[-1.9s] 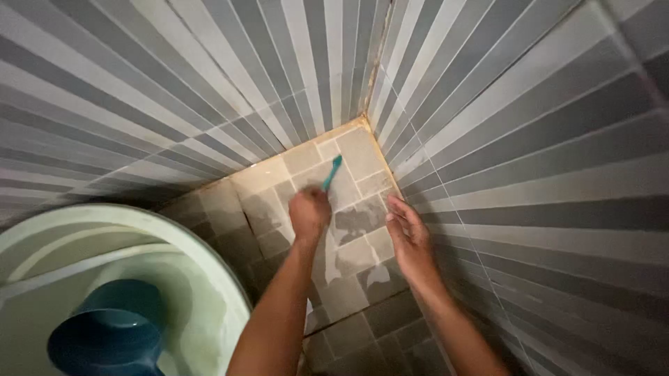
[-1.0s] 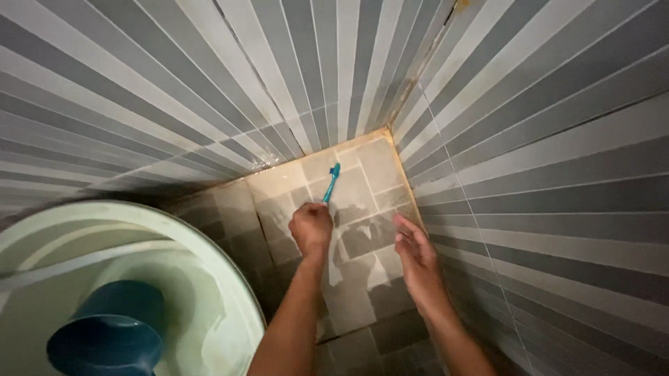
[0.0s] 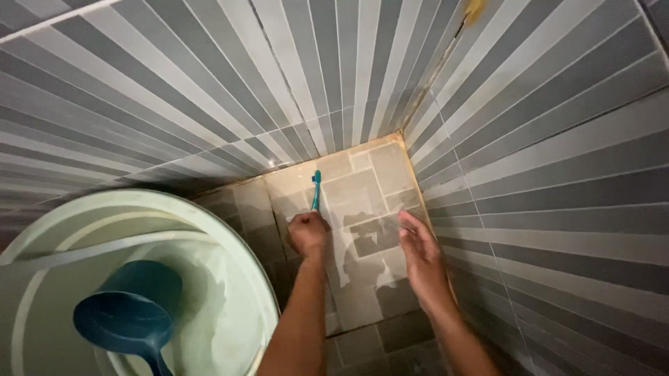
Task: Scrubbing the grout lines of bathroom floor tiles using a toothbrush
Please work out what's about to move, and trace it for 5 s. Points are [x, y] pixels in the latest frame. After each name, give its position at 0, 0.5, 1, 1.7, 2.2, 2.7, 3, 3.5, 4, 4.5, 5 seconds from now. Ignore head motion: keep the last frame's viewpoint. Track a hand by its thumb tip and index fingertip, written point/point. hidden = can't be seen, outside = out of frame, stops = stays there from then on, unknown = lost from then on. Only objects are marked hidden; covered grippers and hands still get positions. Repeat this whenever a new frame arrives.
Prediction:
teal toothbrush: [316, 194] [317, 196] [318, 203] [307, 187] [323, 192] [299, 202] [307, 207] [288, 200] [287, 194] stops
large pale green bucket: [131, 301] [131, 301] [131, 301] [131, 301] [131, 301] [131, 301] [131, 301] [88, 361] [108, 338] stops
left hand: [314, 213]/[317, 216] [316, 217]/[321, 220] [316, 221]/[324, 226] [316, 205]/[322, 210] [327, 209]/[336, 211] [323, 215]/[326, 217] [321, 222]/[324, 225] [294, 219]/[299, 220] [291, 216]/[301, 219] [289, 213]/[298, 213] [297, 212]/[305, 213]
right hand: [404, 233]/[403, 213] [380, 213]/[382, 192] [327, 225]/[331, 192] [341, 230]/[345, 197] [344, 212]/[346, 187] [329, 204]/[324, 181] [316, 211]/[310, 188] [244, 276]/[248, 273] [262, 223]/[269, 200] [289, 200]/[297, 170] [309, 193]/[313, 170]

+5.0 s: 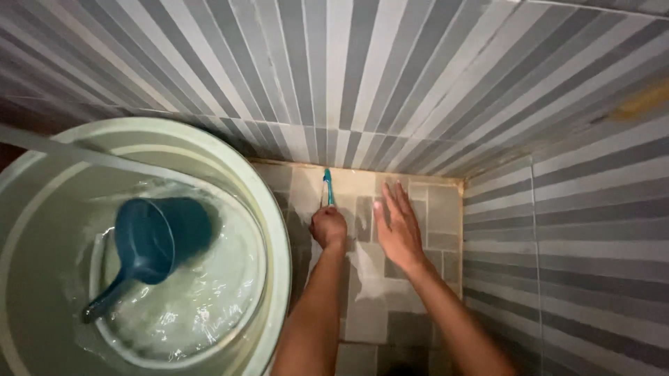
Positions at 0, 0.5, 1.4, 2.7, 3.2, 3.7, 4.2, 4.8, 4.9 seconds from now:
teal toothbrush: [329, 190] [330, 192] [328, 232] [352, 193] [351, 192] [358, 189] [349, 188] [353, 191] [362, 193]
left hand: [330, 209]/[335, 212] [333, 214]/[332, 225] [325, 253]/[332, 250] [347, 211]/[351, 215] [349, 211]/[353, 212] [351, 209]/[358, 212] [347, 211]/[353, 211] [347, 210]/[349, 210] [352, 210]/[357, 212]
right hand: [377, 198]/[384, 178] [377, 207]/[384, 185] [378, 211]/[383, 189] [395, 208]/[400, 188] [398, 205]/[402, 186] stops

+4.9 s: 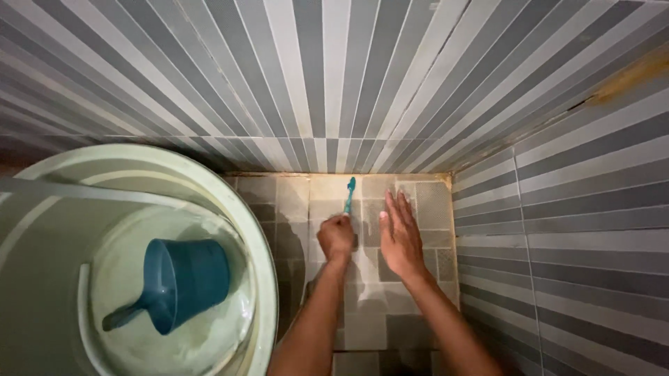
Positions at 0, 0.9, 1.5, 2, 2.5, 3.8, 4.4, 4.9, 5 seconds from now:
teal toothbrush: [349, 198] [345, 208] [360, 213] [351, 213] [350, 220] [322, 235] [315, 242] [315, 243] [323, 245]
left hand: [341, 216]/[346, 218] [341, 231]/[349, 232] [350, 233]/[358, 235] [343, 232]/[349, 236] [341, 242]/[347, 248] [322, 256]/[327, 256] [321, 266]/[326, 269] stops
right hand: [384, 211]/[388, 189] [356, 227]/[366, 206] [362, 225]/[370, 205] [367, 224]/[374, 204] [364, 226]/[372, 207] [368, 231]/[373, 212] [366, 236]/[370, 219] stops

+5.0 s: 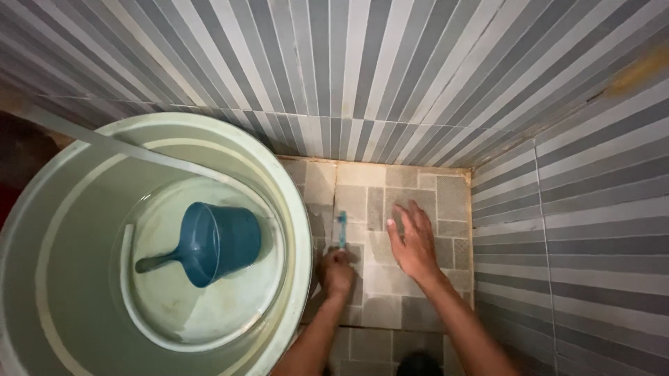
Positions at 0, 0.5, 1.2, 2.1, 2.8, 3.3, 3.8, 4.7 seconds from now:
teal toothbrush: [342, 232] [365, 231] [375, 237] [394, 250] [364, 244] [364, 244] [355, 250] [359, 264]
left hand: [338, 253]/[344, 256] [358, 250]/[356, 255] [367, 257]/[371, 263] [381, 263]/[384, 267] [357, 266]/[362, 274] [355, 266]/[359, 270] [352, 276]/[357, 276] [351, 286]/[356, 287]
right hand: [390, 217]/[394, 202] [386, 222]/[389, 205] [403, 218]/[404, 205] [408, 222]/[409, 207] [400, 231]/[401, 215] [401, 231]/[402, 213] [381, 244]/[382, 224] [377, 242]/[376, 224]

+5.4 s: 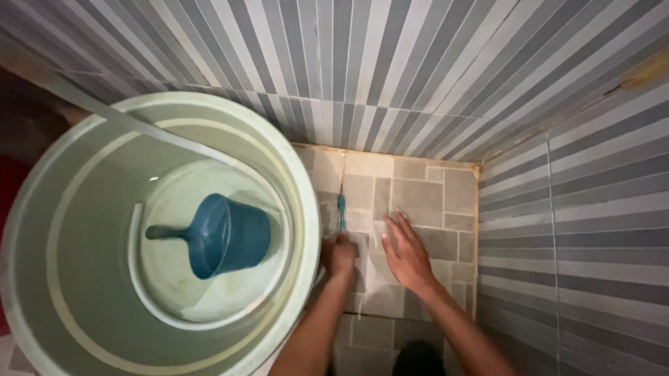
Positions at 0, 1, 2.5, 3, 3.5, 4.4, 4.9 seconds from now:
teal toothbrush: [342, 215] [343, 209] [350, 192] [343, 182] [338, 180] [330, 168] [342, 168]
left hand: [339, 233]/[348, 247] [343, 229]/[348, 233] [357, 212]/[352, 201] [357, 215]/[355, 193] [354, 215]/[350, 191] [353, 254]/[340, 221] [352, 193]/[329, 172]
right hand: [384, 235]/[383, 218] [389, 223]/[390, 208] [370, 210]/[362, 204] [361, 200]/[353, 199] [358, 198]/[350, 197] [348, 185]/[342, 185] [360, 182]/[355, 179]

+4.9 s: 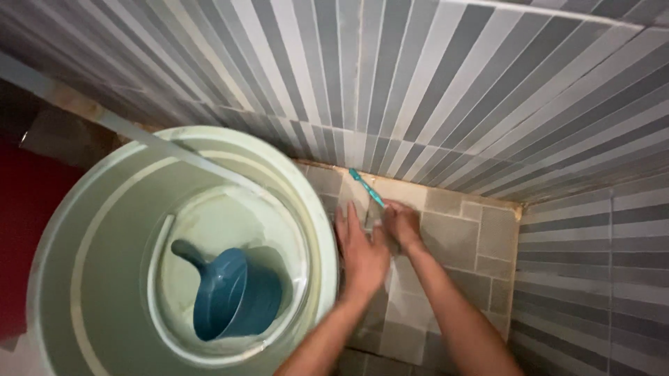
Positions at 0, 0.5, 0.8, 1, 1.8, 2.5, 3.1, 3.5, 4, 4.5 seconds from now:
teal toothbrush: [369, 189] [367, 191] [370, 204] [369, 192] [368, 208] [365, 202] [363, 205] [362, 191] [362, 192] [356, 188]
left hand: [376, 226]/[355, 201] [353, 195]/[344, 180] [356, 169]/[346, 169] [357, 159]/[347, 167] [372, 243]/[360, 203] [388, 286]/[378, 277] [388, 289]/[370, 276] [390, 263]/[378, 230] [403, 260]/[393, 211] [402, 247]/[383, 205]
right hand: [387, 206]/[381, 201] [382, 207]/[377, 202] [388, 220]/[384, 218] [385, 207]/[379, 203] [385, 225]/[379, 222] [382, 222]/[378, 218] [382, 223]/[376, 219] [379, 211]/[374, 205] [377, 210]/[371, 218] [376, 215]/[369, 210]

